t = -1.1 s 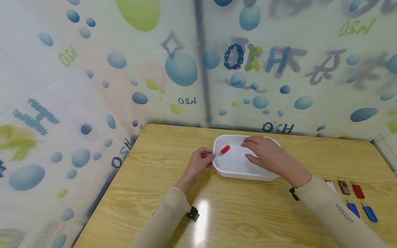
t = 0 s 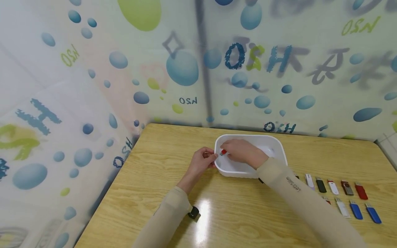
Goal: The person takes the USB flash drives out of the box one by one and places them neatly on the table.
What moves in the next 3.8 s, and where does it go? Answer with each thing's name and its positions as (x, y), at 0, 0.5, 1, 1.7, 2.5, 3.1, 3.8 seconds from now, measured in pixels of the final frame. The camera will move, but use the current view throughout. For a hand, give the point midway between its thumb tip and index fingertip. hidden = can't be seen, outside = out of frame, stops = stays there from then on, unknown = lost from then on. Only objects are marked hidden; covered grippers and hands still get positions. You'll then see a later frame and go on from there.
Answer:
red USB flash drive: (223, 152) (224, 153) (227, 156) (232, 152) (247, 150) (268, 155) (296, 168)
right hand: (221, 153) (223, 154) (225, 155) (229, 154) (246, 155) (266, 161) (292, 172)

